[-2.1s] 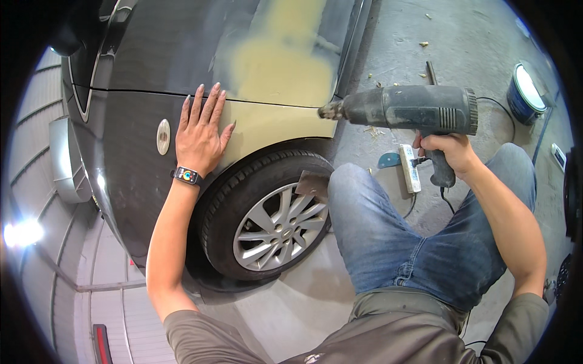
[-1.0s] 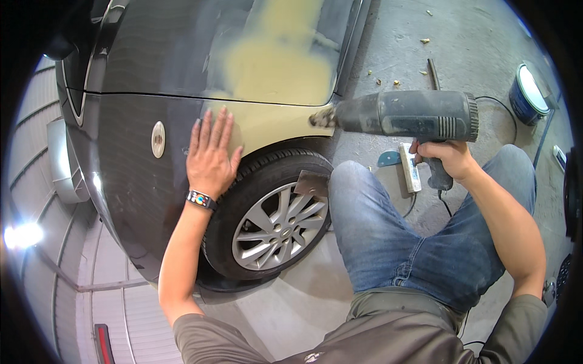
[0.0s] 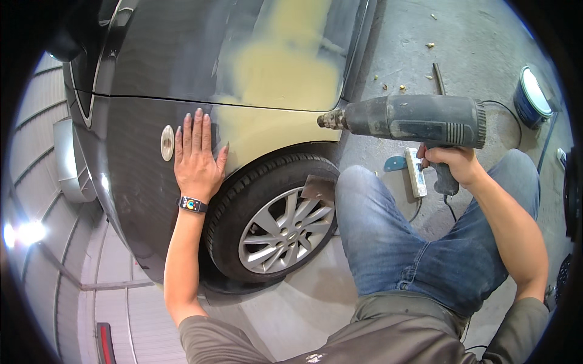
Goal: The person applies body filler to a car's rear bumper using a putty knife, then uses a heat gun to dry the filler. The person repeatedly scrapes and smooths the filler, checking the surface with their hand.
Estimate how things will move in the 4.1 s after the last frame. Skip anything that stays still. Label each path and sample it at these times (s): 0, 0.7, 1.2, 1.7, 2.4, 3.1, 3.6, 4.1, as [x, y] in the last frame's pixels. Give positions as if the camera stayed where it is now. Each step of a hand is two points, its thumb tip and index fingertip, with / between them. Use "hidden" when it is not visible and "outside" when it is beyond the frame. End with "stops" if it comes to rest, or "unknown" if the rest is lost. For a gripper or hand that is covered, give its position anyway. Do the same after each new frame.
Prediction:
dark gray heat gun: [417, 119] [444, 94] [438, 95] [433, 104] [429, 111] [410, 124] [414, 125] [432, 116]
left hand: [224, 143]/[207, 113] [252, 134]/[267, 99] [220, 131]/[234, 90] [211, 118]/[225, 78] [245, 72]/[233, 38] [250, 180]/[240, 148] [292, 158]/[285, 124] [397, 188]/[397, 155]
right hand: [430, 156]/[422, 149] [446, 127]/[440, 123] [440, 135]/[433, 129] [437, 142]/[430, 136] [436, 146]/[429, 141] [427, 157]/[418, 152] [422, 152]/[420, 154] [442, 139]/[439, 136]

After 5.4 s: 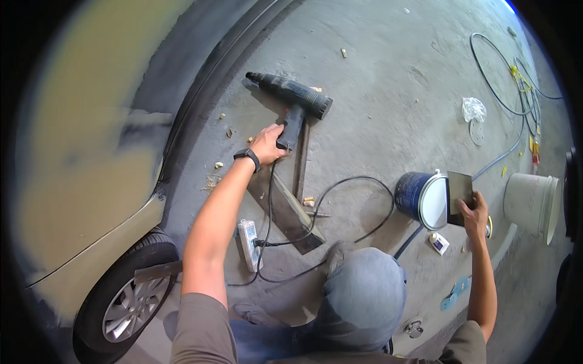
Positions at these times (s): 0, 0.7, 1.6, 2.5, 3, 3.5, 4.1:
dark gray heat gun: [296, 95] [214, 155] stops
wide flexible metal putty scraper: [460, 191] [253, 166] [78, 202] [73, 215] [75, 222] [104, 206] [111, 206]
dark rectangular metal putty scraper: [455, 217] [200, 213] [224, 253] [227, 254] [228, 253] [232, 256] hidden
left hand: [282, 150]/[285, 128] [205, 234]/[206, 203] [224, 266]/[227, 247] [226, 269]/[229, 246] [229, 268]/[231, 247] [231, 270]/[233, 248] unknown
right hand: [459, 200]/[465, 195] [256, 178]/[238, 156] [85, 184]/[59, 156] [87, 200]/[65, 170] [89, 202]/[61, 183] [120, 186]/[87, 173] [128, 184]/[94, 177]

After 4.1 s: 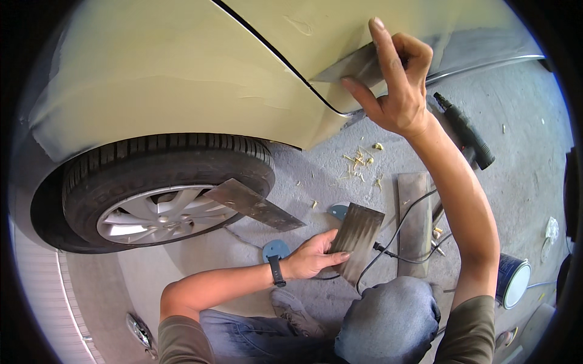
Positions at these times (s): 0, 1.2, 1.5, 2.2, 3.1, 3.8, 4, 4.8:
wide flexible metal putty scraper: [353, 66] [357, 82] [355, 81] [416, 129] hidden [435, 108] [430, 109] [414, 85]
dark rectangular metal putty scraper: hidden [357, 241] [356, 242] [350, 236] [342, 222] [342, 225] [342, 226] [333, 230]
right hand: [346, 76]/[365, 22] [357, 87]/[357, 49] [355, 90]/[353, 55] [406, 137]/[416, 110] [429, 89]/[424, 87] [442, 107]/[447, 95] [438, 107]/[448, 107] [398, 85]/[438, 90]

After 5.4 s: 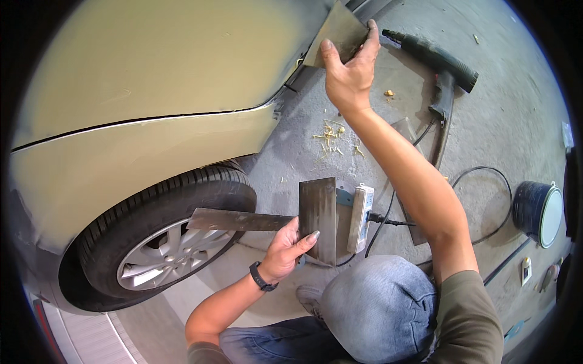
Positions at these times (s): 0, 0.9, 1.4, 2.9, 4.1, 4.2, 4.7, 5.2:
wide flexible metal putty scraper: [336, 35] [315, 57] [323, 194] [319, 52] [396, 157] [396, 144] [400, 161] [399, 159]
dark rectangular metal putty scraper: [318, 219] [321, 218] [299, 192] [311, 208] [371, 190] [374, 178] [381, 197] [264, 232]
left hand: [316, 237]/[322, 215] [318, 236]/[326, 215] [290, 212]/[303, 195] [304, 222]/[315, 202] [362, 217]/[362, 208] [349, 224]/[346, 199] [243, 177]/[226, 134] [249, 238]/[275, 230]
right hand: [316, 47]/[364, 26] [301, 68]/[348, 39] [350, 177]/[336, 165] [297, 69]/[347, 38] [401, 163]/[391, 148] [403, 152]/[394, 139] [405, 168]/[395, 149] [387, 202]/[365, 175]

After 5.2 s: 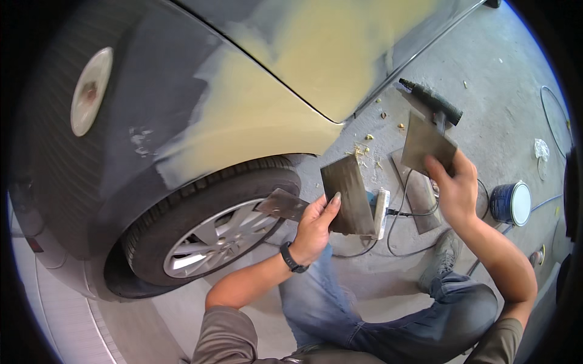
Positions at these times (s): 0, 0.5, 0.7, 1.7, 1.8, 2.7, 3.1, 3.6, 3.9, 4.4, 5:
wide flexible metal putty scraper: [426, 147] [340, 162] [320, 157] [320, 151] [318, 148] [302, 145] [293, 145] [295, 145] [275, 140] [298, 140] [201, 161]
dark rectangular metal putty scraper: [348, 196] [182, 245] [161, 241] [152, 247] [153, 247] [157, 248] [159, 247] [163, 249] [164, 249] [171, 250] [178, 253]
left hand: [340, 198]/[352, 196] [175, 250]/[165, 240] [156, 240]/[147, 234] [147, 244]/[140, 241] [147, 244]/[140, 241] [152, 246]/[143, 242] [154, 243]/[147, 244] [156, 244]/[149, 245] [156, 244]/[149, 244] [159, 244]/[152, 243] [162, 244]/[152, 241]
right hand: [422, 165]/[414, 154] [347, 162]/[358, 147] [328, 150]/[334, 157] [321, 141]/[332, 149] [320, 140]/[332, 148] [300, 138]/[326, 137] [288, 141]/[321, 133] [288, 141]/[322, 135] [267, 142]/[312, 124] [273, 136]/[322, 120] [213, 175]/[260, 120]

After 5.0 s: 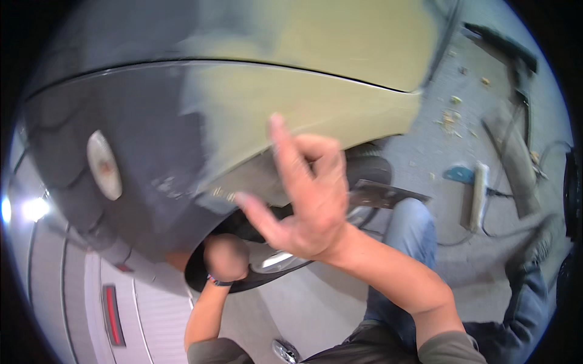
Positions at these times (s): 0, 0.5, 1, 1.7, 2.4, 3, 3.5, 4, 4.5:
wide flexible metal putty scraper: [251, 182] [397, 151] [397, 139] [397, 141] [397, 138] [390, 140] [388, 140] [380, 143] [366, 151]
dark rectangular metal putty scraper: [262, 257] [242, 252] stops
left hand: [244, 251]/[237, 247] [235, 252]/[229, 250] [230, 253]/[225, 250] [227, 252]/[224, 250] [229, 252]/[225, 250] [230, 252]/[226, 250] [229, 251]/[226, 250] [230, 253]/[225, 248] [234, 253]/[226, 250]
right hand: [273, 188]/[303, 121] [406, 140]/[406, 142] [406, 131]/[407, 134] [405, 134]/[406, 137] [403, 131]/[409, 132] [397, 131]/[405, 131] [395, 131]/[403, 131] [384, 135]/[398, 133] [358, 147]/[391, 133]

